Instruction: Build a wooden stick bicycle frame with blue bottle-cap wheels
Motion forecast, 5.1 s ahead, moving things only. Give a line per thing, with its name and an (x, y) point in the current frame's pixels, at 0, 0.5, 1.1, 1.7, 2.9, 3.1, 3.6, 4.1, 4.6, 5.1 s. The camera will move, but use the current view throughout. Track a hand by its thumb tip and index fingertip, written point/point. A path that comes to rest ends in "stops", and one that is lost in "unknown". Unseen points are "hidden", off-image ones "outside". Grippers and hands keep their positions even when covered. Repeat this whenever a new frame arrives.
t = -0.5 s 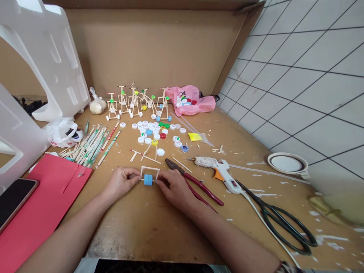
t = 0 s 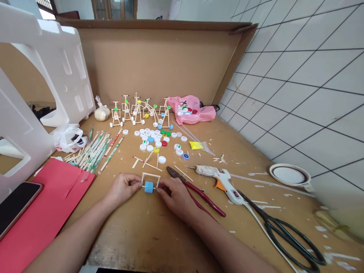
right hand: (158, 188)/(155, 190) (163, 189)/(156, 191) (168, 180)/(161, 181) (170, 178)/(166, 177) (164, 182)/(159, 183) (164, 183)/(159, 185) (164, 184)/(158, 185) (161, 185)/(155, 185) (157, 186)/(153, 187) (154, 187)/(150, 186)

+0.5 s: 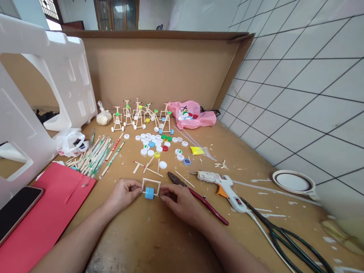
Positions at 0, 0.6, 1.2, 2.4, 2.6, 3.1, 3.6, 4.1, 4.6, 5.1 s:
left hand: (143, 189)/(145, 191) (144, 188)/(145, 191) (144, 188)/(145, 191) (142, 188)/(142, 189) (143, 188)/(142, 189) (144, 186)/(144, 189) (142, 188)/(140, 188) stops
right hand: (164, 194)/(156, 196) (169, 186)/(161, 186) (171, 183)/(167, 183) (165, 188)/(160, 188) (165, 189)/(159, 190) (165, 189)/(158, 190) (162, 190)/(155, 191) (158, 191)/(153, 192) (154, 192)/(151, 191) (153, 191)/(150, 192)

